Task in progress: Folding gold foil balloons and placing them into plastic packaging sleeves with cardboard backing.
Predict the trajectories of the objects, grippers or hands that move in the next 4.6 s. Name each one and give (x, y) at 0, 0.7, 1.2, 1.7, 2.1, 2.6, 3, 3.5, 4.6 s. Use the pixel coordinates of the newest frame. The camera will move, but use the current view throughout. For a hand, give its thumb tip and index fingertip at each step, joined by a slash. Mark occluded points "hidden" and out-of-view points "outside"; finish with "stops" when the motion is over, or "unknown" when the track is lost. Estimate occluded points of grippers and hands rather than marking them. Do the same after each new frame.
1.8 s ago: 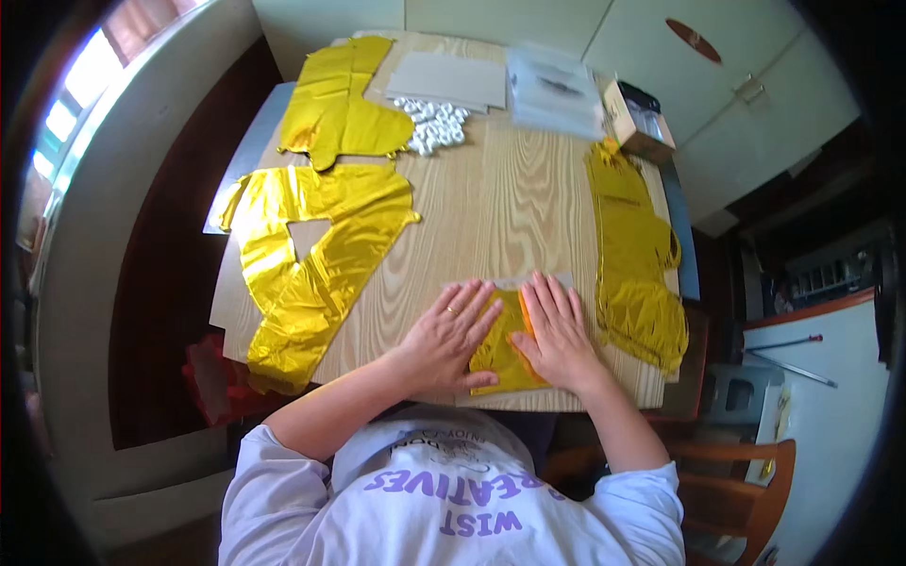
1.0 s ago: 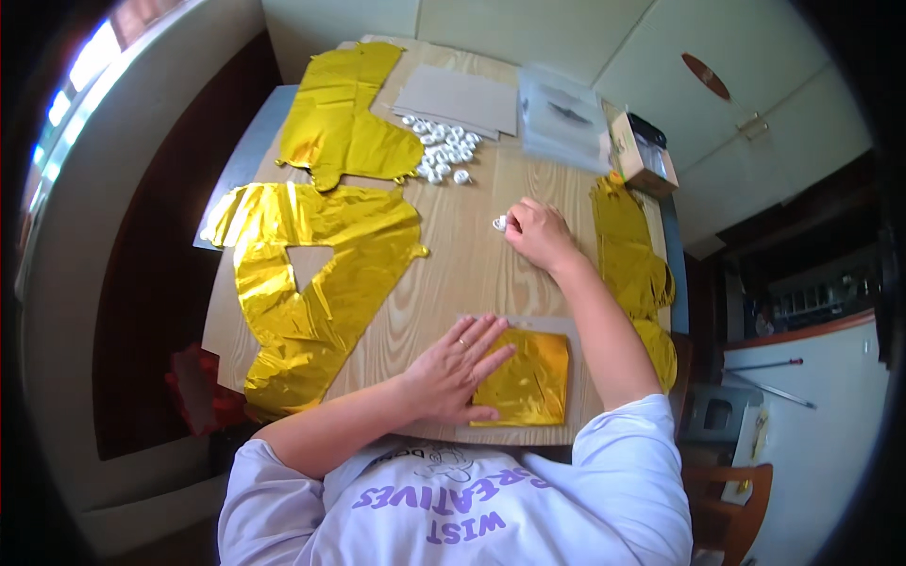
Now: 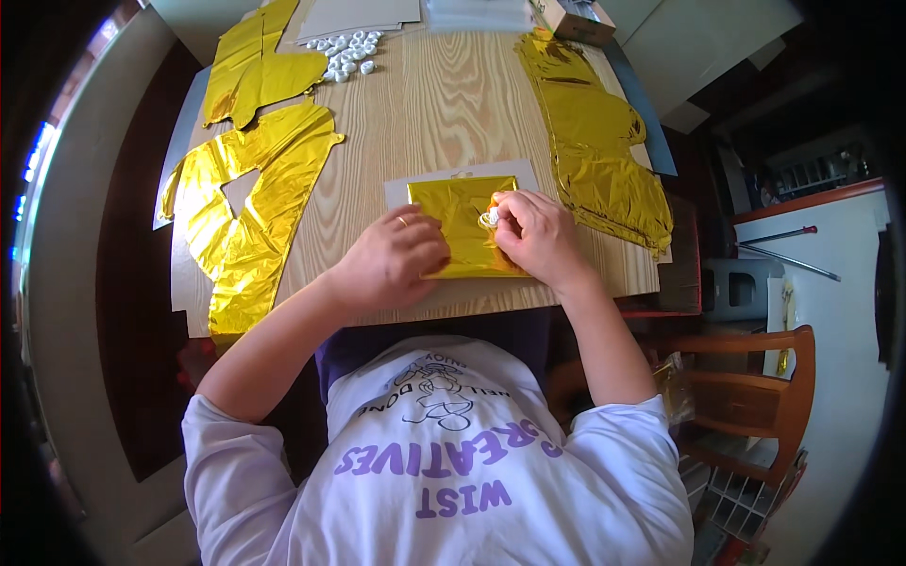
clear plastic sleeve with warning text: (478, 11) (478, 11) (478, 11) (478, 11) (478, 11) (475, 7) (472, 4) outside (474, 125)
left hand: (428, 269)/(443, 249) (433, 247)/(437, 226) (457, 292)/(450, 231) (478, 276)/(450, 197) (478, 275)/(451, 198) (473, 278)/(460, 211) (454, 246)/(458, 203) (480, 278)/(459, 204) (414, 121)/(430, 101)
right hand: (505, 217)/(509, 211) (499, 255)/(503, 253) (496, 204)/(502, 168) (481, 233)/(489, 180) (485, 36)/(489, 40) (483, 20)/(502, 21) (482, 11)/(504, 16) outside (486, 205)/(497, 175)

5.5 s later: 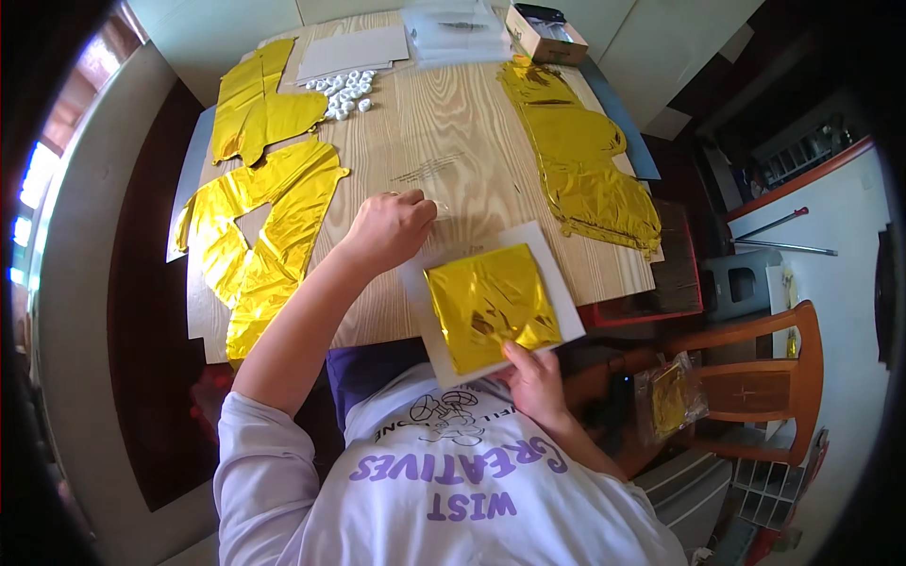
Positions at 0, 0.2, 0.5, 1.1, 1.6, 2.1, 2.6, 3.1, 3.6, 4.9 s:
folded gold foil balloon: (491, 307) (552, 316) (483, 322) (489, 301) (478, 299) (479, 297) (487, 299) (488, 293) (457, 298) (436, 359)
cardboard backing card: (491, 304) (551, 309) (479, 322) (485, 298) (478, 293) (477, 293) (484, 297) (484, 292) (459, 300) (437, 346)
clear plastic sleeve with warning text: (432, 181) (423, 190) (435, 205) (445, 189) (451, 193) (454, 197) (449, 201) (460, 216) (432, 236) (436, 338)
left hand: (426, 222)/(422, 218) (416, 234)/(416, 230) (428, 253)/(431, 247) (422, 256)/(434, 245) (402, 246)/(409, 237) (404, 229)/(407, 222) (409, 238)/(416, 227) (443, 263)/(446, 245) (350, 272)/(328, 240) (390, 399)/(389, 355)
right hand: (512, 341)/(500, 329) (575, 353)/(565, 337) (528, 340)/(515, 336) (509, 341)/(492, 329) (496, 336)/(481, 341) (495, 336)/(478, 335) (508, 335)/(489, 329) (500, 332)/(483, 321) (483, 339)/(465, 326) (511, 356)/(494, 351)

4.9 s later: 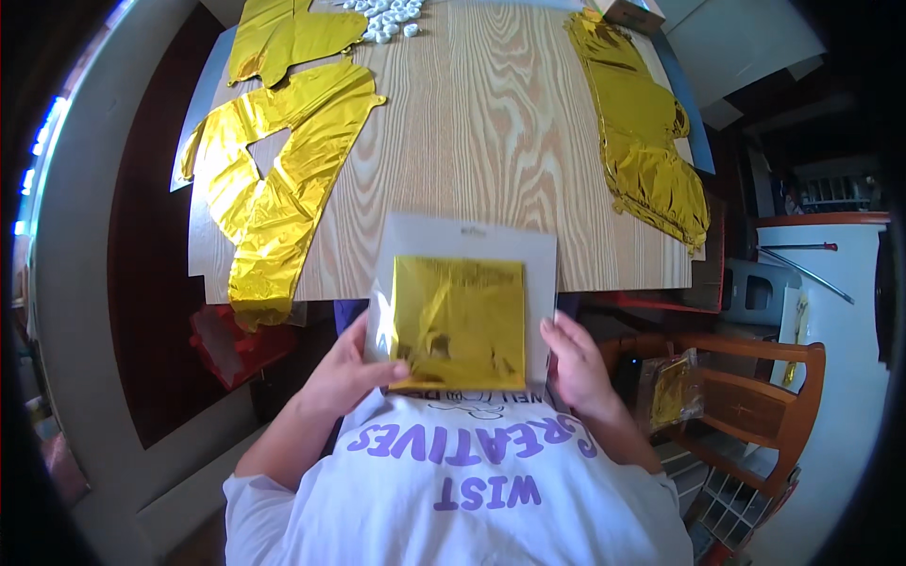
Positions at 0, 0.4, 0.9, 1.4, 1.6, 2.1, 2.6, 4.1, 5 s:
folded gold foil balloon: (459, 323) (474, 286) (479, 281) (487, 270) (492, 261) (487, 246) (482, 213) stops
cardboard backing card: (462, 308) (472, 276) (478, 275) (486, 266) (489, 256) (482, 241) (480, 211) stops
clear plastic sleeve with warning text: (462, 300) (471, 275) (477, 275) (485, 265) (488, 256) (479, 239) (481, 223) (481, 223) (480, 207)
left hand: (403, 363)/(406, 310) (433, 346)/(387, 268) (431, 353)/(383, 276) (440, 340)/(395, 274) (446, 333)/(400, 264) (476, 327)/(500, 263) (457, 304)/(487, 266) (472, 285)/(484, 257) (467, 268)/(468, 258)
right hand: (538, 331)/(520, 321) (522, 332)/(525, 305) (529, 348)/(527, 322) (539, 332)/(538, 315) (543, 321)/(543, 311) (536, 316)/(550, 268) (539, 306)/(540, 269) (567, 174)/(576, 169) (540, 295)/(546, 294)

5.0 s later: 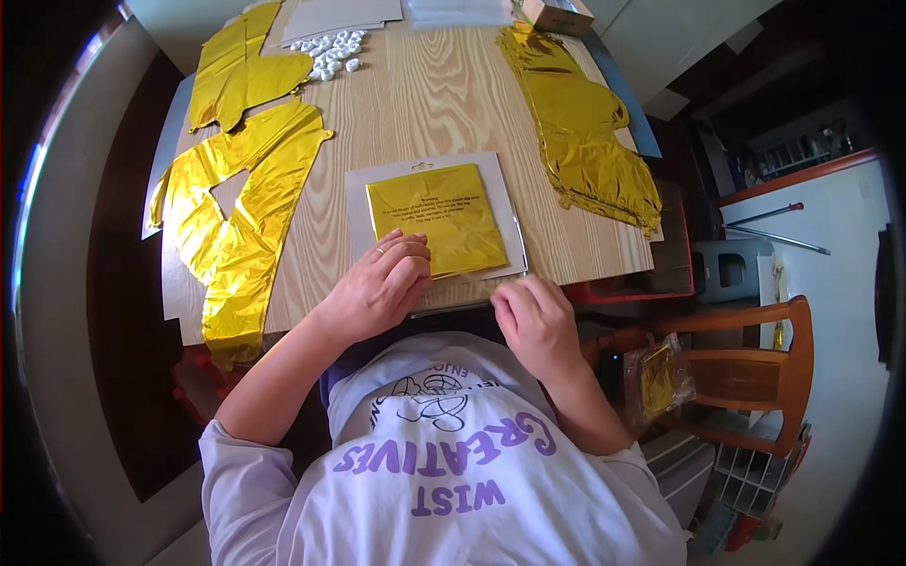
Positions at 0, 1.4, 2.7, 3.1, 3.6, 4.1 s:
left hand: (427, 282)/(425, 270) (474, 322)/(504, 281) (441, 316)/(455, 300) (452, 335)/(449, 301) (281, 359)/(277, 356) (242, 343)/(237, 346)
right hand: (501, 298)/(506, 295) (528, 301)/(531, 281) (498, 298)/(510, 293) (492, 298)/(508, 293) (499, 297)/(507, 291) (503, 290)/(511, 286)

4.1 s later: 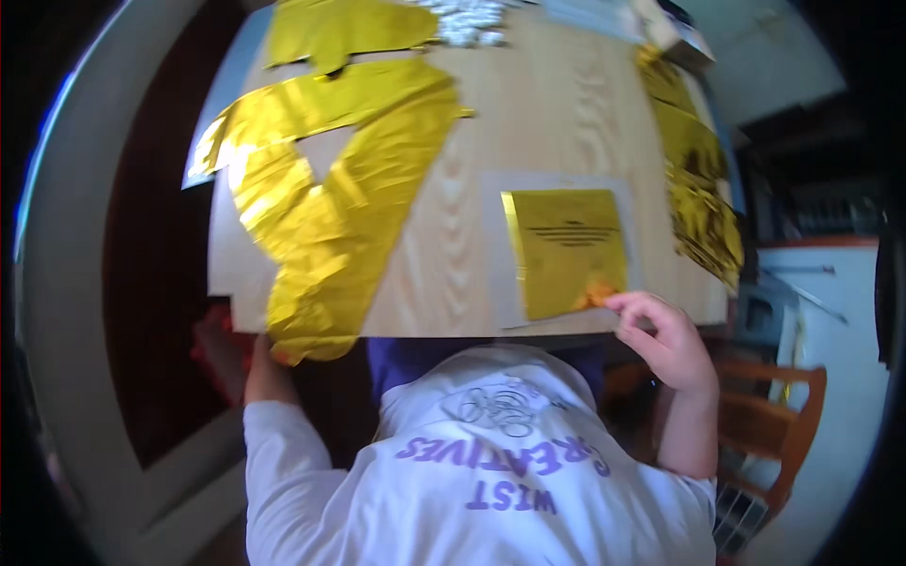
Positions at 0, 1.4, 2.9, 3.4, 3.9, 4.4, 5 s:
folded gold foil balloon: (566, 250) (574, 277) (609, 348) (767, 342) hidden hidden hidden
cardboard backing card: (561, 249) (570, 273) (607, 342) (768, 339) hidden hidden hidden
clear plastic sleeve with warning text: (561, 249) (571, 273) (608, 343) (767, 339) hidden hidden hidden
gold foil number 4 balloon: (347, 177) (347, 177) (347, 177) (347, 177) (347, 177) (363, 163) (358, 166)
left hand: (277, 306)/(270, 307) (497, 340)/(500, 331) (565, 401)/(601, 390) (502, 313)/(529, 297) (502, 318)/(524, 303) (337, 293)/(318, 270) (339, 278)/(327, 259)
right hand: (623, 333)/(631, 330) (624, 338)/(635, 333) (665, 291)/(671, 265) (790, 351)/(790, 339) (665, 298)/(664, 295) (722, 280)/(724, 270) (388, 276)/(388, 243)

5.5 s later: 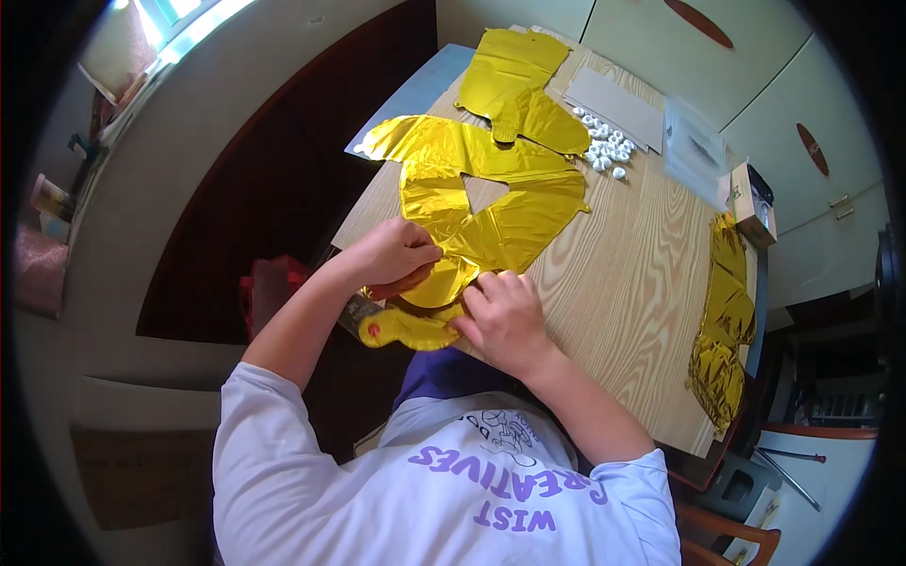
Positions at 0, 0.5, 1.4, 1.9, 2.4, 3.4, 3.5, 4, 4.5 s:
gold foil number 4 balloon: (488, 221) (491, 219) (483, 224) (480, 221) (483, 215) (183, 35) (162, 46) (627, 243) (628, 281)
left hand: (439, 251)/(425, 260) (446, 290)/(456, 233) (497, 235)/(520, 188) (504, 222)/(500, 203) (487, 133)/(473, 134) unknown
right hand: (460, 321)/(474, 305) (466, 299)/(488, 250) (486, 275)/(516, 232) (481, 277)/(529, 221) (499, 238)/(535, 210) (508, 211)/(538, 174) (511, 209)/(540, 171) (724, 246)/(692, 193) (696, 264)/(692, 273)

